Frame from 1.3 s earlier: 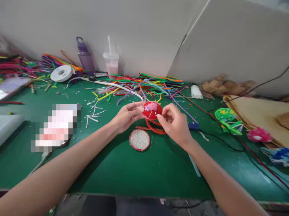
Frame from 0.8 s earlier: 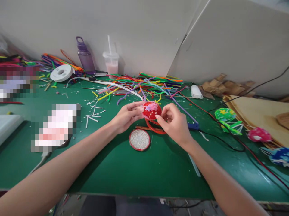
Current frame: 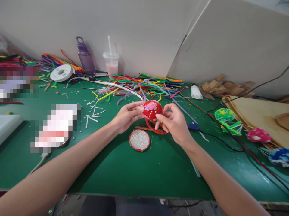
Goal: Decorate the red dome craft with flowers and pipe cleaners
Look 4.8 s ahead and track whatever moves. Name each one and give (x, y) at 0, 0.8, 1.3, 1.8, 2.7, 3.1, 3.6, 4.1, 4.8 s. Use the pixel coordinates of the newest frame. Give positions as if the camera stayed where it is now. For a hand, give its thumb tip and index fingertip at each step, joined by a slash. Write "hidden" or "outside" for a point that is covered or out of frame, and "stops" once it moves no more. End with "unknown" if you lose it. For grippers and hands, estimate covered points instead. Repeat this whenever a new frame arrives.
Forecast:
left hand: (144, 110)/(146, 103) (145, 110)/(146, 103) (145, 110)/(146, 103) (144, 110)/(145, 102) (144, 109)/(145, 102) (143, 106)/(145, 101) (147, 111)/(147, 103) (149, 115)/(149, 104) (149, 115)/(150, 105)
right hand: (155, 114)/(165, 112) (157, 116)/(165, 112) (157, 116)/(165, 111) (171, 105)/(172, 107) (162, 111)/(168, 108) (159, 112)/(167, 106) (161, 111)/(169, 106) (160, 111)/(167, 107) (159, 112)/(166, 107)

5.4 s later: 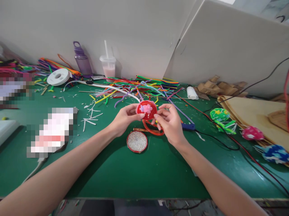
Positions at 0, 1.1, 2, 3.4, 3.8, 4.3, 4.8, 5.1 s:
blue hot glue gun: (183, 125) (176, 123) (191, 119) (178, 122) (178, 122) (186, 119) (179, 121) (180, 120)
left hand: (145, 117)/(146, 108) (139, 108)/(142, 106) stops
right hand: (155, 114)/(161, 110) (183, 129)/(177, 119) (198, 129)/(179, 125) (186, 133)/(173, 129) (185, 133)/(174, 131) (193, 131)/(176, 128) (186, 132)/(172, 128) (188, 132)/(173, 128)

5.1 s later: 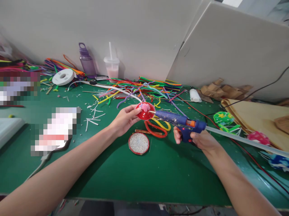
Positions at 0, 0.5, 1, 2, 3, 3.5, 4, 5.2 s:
red dome craft with pink flower: (145, 111) (145, 110) (145, 110) (144, 109) (146, 111) (143, 110) (143, 108) (140, 107)
blue hot glue gun: (184, 123) (182, 125) (181, 125) (193, 119) (187, 123) (191, 120) (184, 122) (190, 130)
left hand: (142, 109)/(144, 107) (140, 108)/(142, 106) (140, 108)/(142, 106) (139, 107)/(142, 103) (140, 108)/(143, 104) (139, 107)/(141, 103) (137, 105)/(140, 103) (137, 105)/(136, 106)
right hand: (191, 136)/(176, 130) (189, 137)/(177, 134) (188, 137)/(176, 135) (201, 131)/(183, 127) (194, 136)/(181, 133) (194, 133)/(189, 128) (188, 130)/(184, 120) (140, 143)/(141, 146)

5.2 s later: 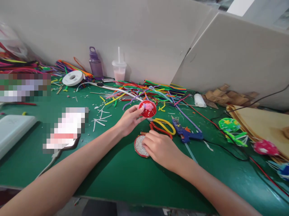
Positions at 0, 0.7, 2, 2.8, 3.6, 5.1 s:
red dome craft with pink flower: (148, 109) (155, 115) (158, 119) (158, 120) (158, 119) (156, 118)
left hand: (145, 108)/(143, 108) (152, 113)/(153, 113) (155, 117)/(156, 117) (155, 117)/(156, 117) (155, 117)/(156, 117) (151, 113)/(154, 115)
right hand: (146, 145)/(147, 148) (166, 121)/(165, 122) (167, 120)/(164, 125) (166, 120)/(168, 122) (172, 122)/(175, 126) (166, 125)/(164, 126)

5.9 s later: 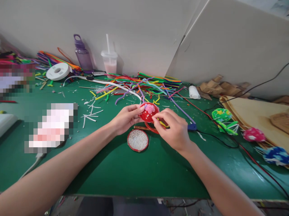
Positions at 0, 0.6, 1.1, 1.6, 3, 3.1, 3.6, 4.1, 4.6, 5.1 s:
right hand: (157, 118)/(154, 120) (157, 120)/(153, 121) (158, 119)/(153, 119) (158, 120)/(153, 120) (162, 115)/(158, 117) (160, 116)/(157, 117) (160, 116)/(157, 118) (164, 115)/(159, 117) stops

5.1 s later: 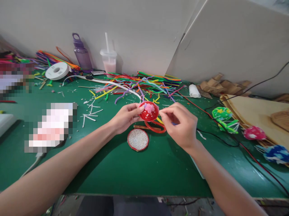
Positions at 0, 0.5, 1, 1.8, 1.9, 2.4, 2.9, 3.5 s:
red dome craft with pink flower: (149, 111) (151, 111) (152, 112) (146, 106) (144, 104) (139, 100) (140, 102) (142, 101)
blue hot glue gun: (192, 125) (192, 125) (192, 125) (192, 125) (192, 125) (192, 125) (192, 125) (182, 116)
left hand: (145, 108)/(146, 109) (147, 110)/(146, 110) (149, 110)/(148, 110) (141, 104)/(142, 106) (139, 103)/(141, 104) (136, 102)/(134, 103) (138, 103)/(136, 104) (139, 103)/(135, 106)
right hand: (163, 113)/(161, 115) (155, 116)/(159, 99) (157, 116)/(158, 99) (169, 110)/(160, 112) (156, 126)/(146, 129) (140, 138)/(139, 140) (188, 116)/(179, 116) (185, 124)/(180, 117)

